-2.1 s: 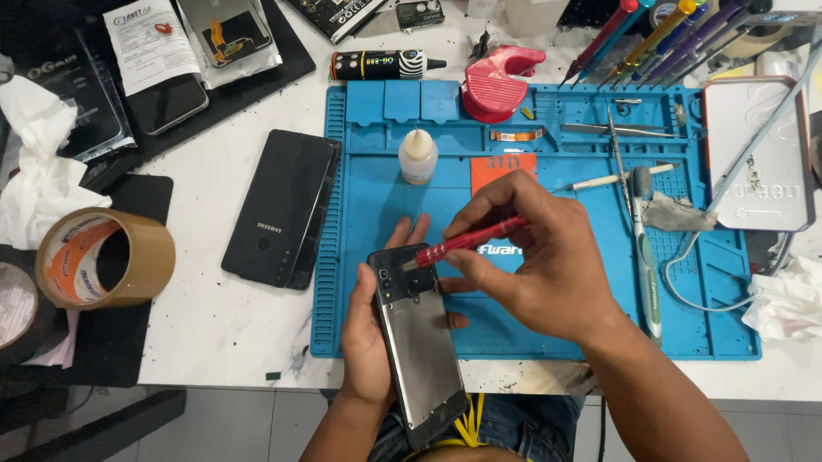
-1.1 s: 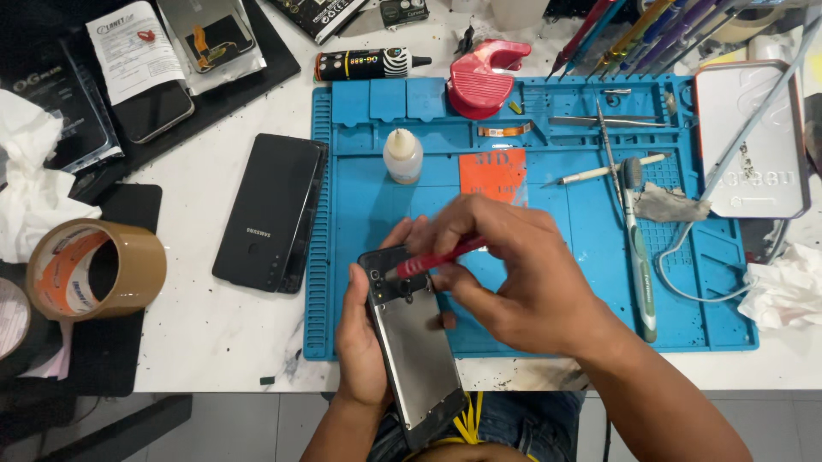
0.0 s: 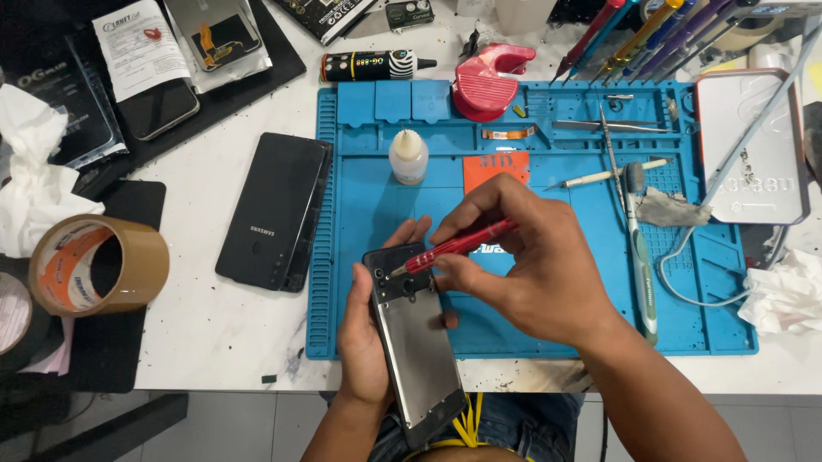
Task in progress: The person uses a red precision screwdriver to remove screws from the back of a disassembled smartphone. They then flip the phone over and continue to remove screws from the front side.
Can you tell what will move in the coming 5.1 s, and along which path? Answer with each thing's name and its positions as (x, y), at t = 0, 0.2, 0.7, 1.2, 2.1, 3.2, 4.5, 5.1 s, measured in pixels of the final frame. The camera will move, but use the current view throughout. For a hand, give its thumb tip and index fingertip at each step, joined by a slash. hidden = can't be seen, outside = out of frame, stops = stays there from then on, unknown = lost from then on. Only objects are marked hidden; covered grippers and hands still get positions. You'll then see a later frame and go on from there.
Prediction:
red precision screwdriver: (460, 245) (483, 215) (475, 222) (444, 261) (455, 259) (450, 262) (470, 243) (471, 221)
right hand: (432, 266)/(452, 235) (453, 228)/(474, 206) (447, 228)/(465, 212) (420, 270)/(435, 254) (415, 287)/(450, 239) (427, 260)/(457, 258) (447, 256)/(464, 233) (453, 226)/(461, 213)

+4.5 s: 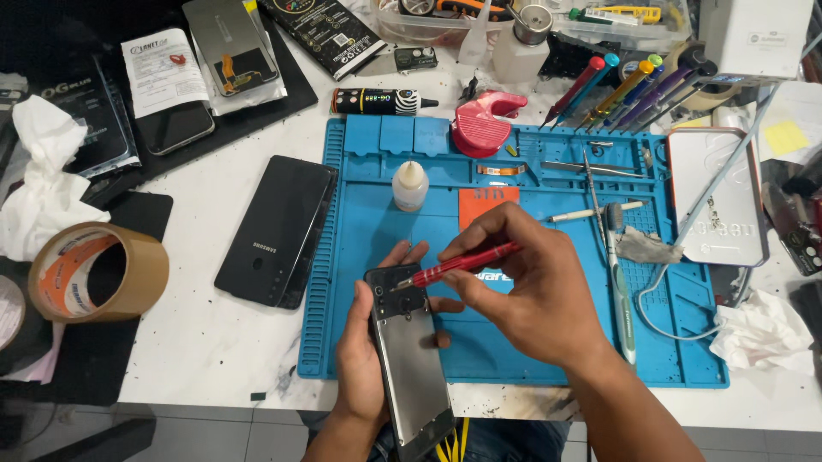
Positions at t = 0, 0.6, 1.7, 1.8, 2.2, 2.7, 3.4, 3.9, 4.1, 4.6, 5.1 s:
red precision screwdriver: (466, 263) (468, 243) (438, 289) (437, 293) (447, 293) (445, 287) (440, 289) (474, 244) (467, 244) (475, 254) (473, 254)
left hand: (360, 279)/(410, 242) (355, 280)/(407, 240) (349, 280)/(405, 243) (348, 280)/(402, 241) (355, 277)/(407, 240) (351, 277)/(405, 241) (354, 279)/(405, 242) (353, 279)/(399, 239) (352, 282)/(402, 240) (344, 280)/(406, 238) (343, 284)/(418, 250)
right hand: (445, 275)/(462, 254) (451, 247)/(460, 235) (424, 298)/(432, 288) (416, 306)/(427, 292) (419, 301)/(448, 286) (418, 295)/(451, 278) (420, 313)/(434, 286) (449, 247)/(471, 233) (440, 248)/(453, 236) (452, 258)/(473, 243) (449, 259)/(468, 243)

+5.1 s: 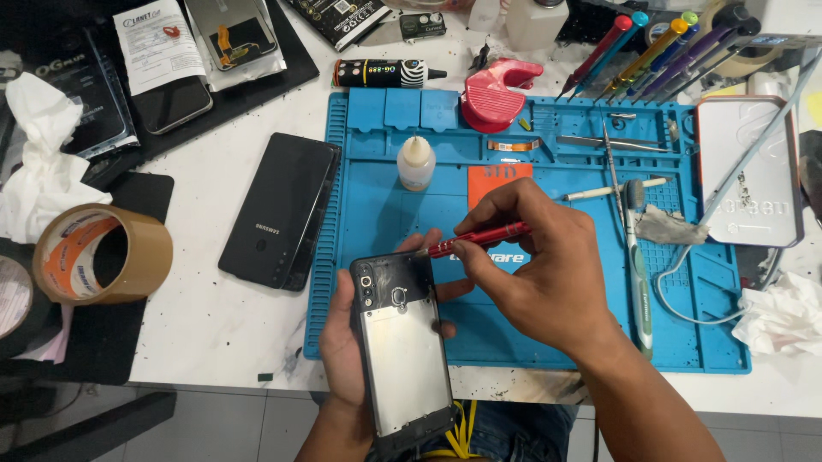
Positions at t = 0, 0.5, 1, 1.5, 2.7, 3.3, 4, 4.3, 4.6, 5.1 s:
red precision screwdriver: (480, 239) (474, 243) (480, 232) (480, 223) (476, 227) (471, 243) (470, 247) (469, 249) (460, 259) (466, 263)
left hand: (344, 270)/(423, 234) (350, 268)/(426, 231) (361, 265)/(429, 232) stops
right hand: (455, 244)/(475, 227) (440, 250)/(475, 241) (459, 240)/(465, 209) (477, 244)/(474, 217) (439, 239)/(475, 217) (448, 253)/(467, 237) (446, 258)/(464, 242) (445, 260)/(461, 245) (442, 270)/(445, 257) (478, 277)/(467, 270)

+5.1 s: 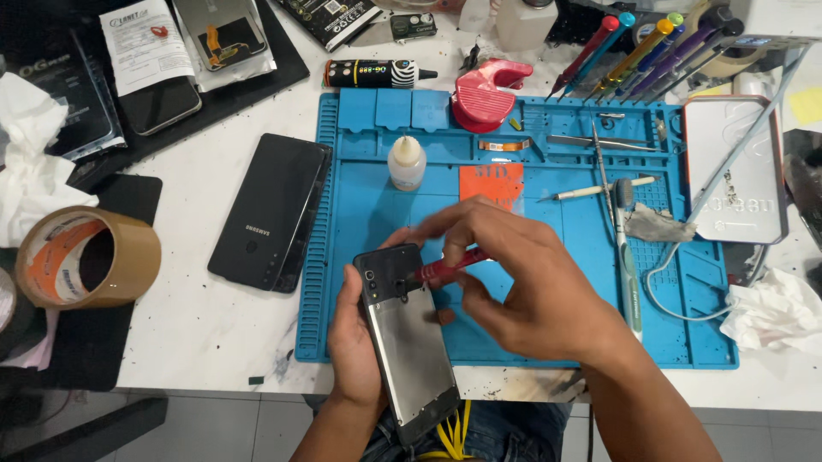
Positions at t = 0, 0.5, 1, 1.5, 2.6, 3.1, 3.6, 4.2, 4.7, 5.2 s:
black smartphone with exposed silver plate: (406, 343) (407, 343) (397, 344) (394, 343) (403, 349) (366, 353) (345, 380) (451, 404) (456, 375) (456, 379)
red precision screwdriver: (457, 263) (463, 253) (485, 250) (473, 256) (481, 227) (618, 256) (514, 402) (526, 280) (476, 282) (443, 274)
left hand: (348, 265)/(405, 230) (349, 266)/(408, 231) (331, 269)/(407, 231) (326, 272)/(401, 233) (348, 270)/(419, 232) (282, 293)/(373, 253) (278, 423)/(269, 286) (440, 367)/(497, 343) (459, 347)/(457, 272) (460, 348)/(461, 319)
right hand: (470, 276)/(458, 270) (446, 266)/(455, 248) (467, 259)/(481, 236) (458, 268)/(465, 249) (460, 230)/(479, 214) (616, 242)/(665, 222) (484, 419)/(461, 390) (481, 297)/(470, 287) (588, 204)/(552, 260) (529, 205)/(511, 247)

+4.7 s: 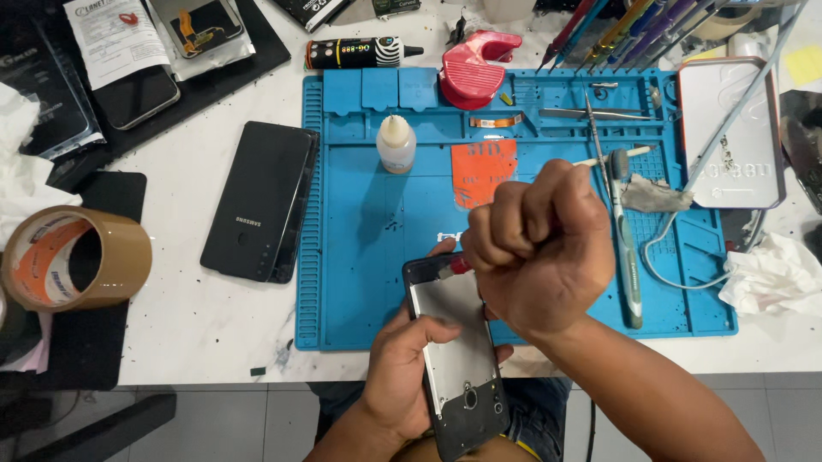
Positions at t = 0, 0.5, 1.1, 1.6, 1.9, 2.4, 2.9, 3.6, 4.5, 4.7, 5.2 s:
black smartphone with exposed silver plate: (455, 354) (455, 358) (453, 367) (451, 366) (447, 366) (448, 364) (442, 369) (433, 361) (440, 367) stops
red precision screwdriver: (467, 259) (434, 253) (473, 246) (476, 253) (466, 251) (468, 246) (469, 241) (448, 254) (432, 264) (436, 261) (447, 260)
left hand: (456, 327)/(450, 252) (458, 327)/(458, 299) (457, 349)/(471, 283) (448, 346)/(467, 293) (444, 350)/(463, 284) (446, 345)/(465, 276) (441, 333)/(466, 278) (421, 327)/(426, 248) (436, 330)/(441, 274) (432, 335)/(442, 264) (434, 332)/(443, 265)
right hand: (578, 172)/(544, 232) (517, 177)/(502, 222) (442, 234)/(475, 240) (450, 246)/(473, 255) (469, 256)/(469, 259) (474, 257)/(475, 255) (447, 257)/(462, 234) (433, 264)/(440, 242) (458, 275)/(416, 270) (432, 272)/(430, 271) (434, 263)/(447, 263)

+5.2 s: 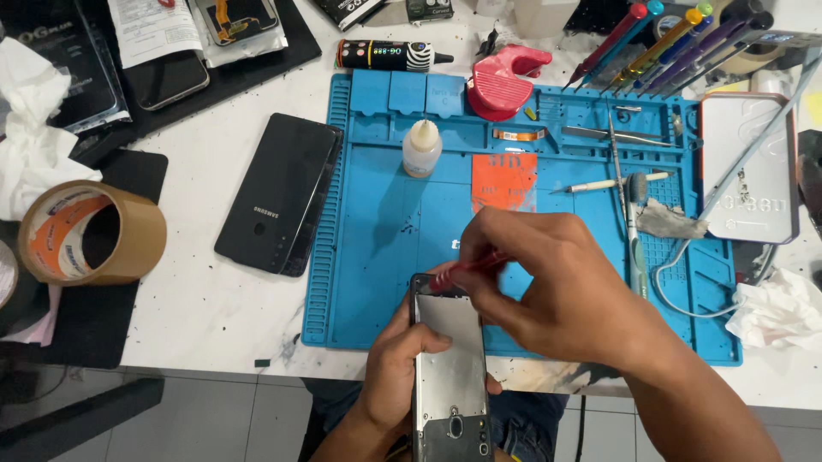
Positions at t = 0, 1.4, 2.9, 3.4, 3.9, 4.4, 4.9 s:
black smartphone with exposed silver plate: (451, 371) (434, 352) (431, 345) stops
red precision screwdriver: (473, 268) (478, 228) (472, 264) (477, 259) (484, 257) (484, 253) (488, 221)
left hand: (445, 339)/(456, 273) (422, 322)/(418, 227) (426, 317)/(430, 235) (432, 318)/(434, 232) (436, 317)/(438, 232) (433, 317)/(434, 233) (432, 316)/(416, 225)
right hand: (458, 270)/(472, 272) (453, 235)/(465, 222) (460, 271)/(461, 271) (474, 268)/(479, 266) (473, 260)/(485, 260) (460, 265)/(482, 249) (465, 225)/(481, 211)

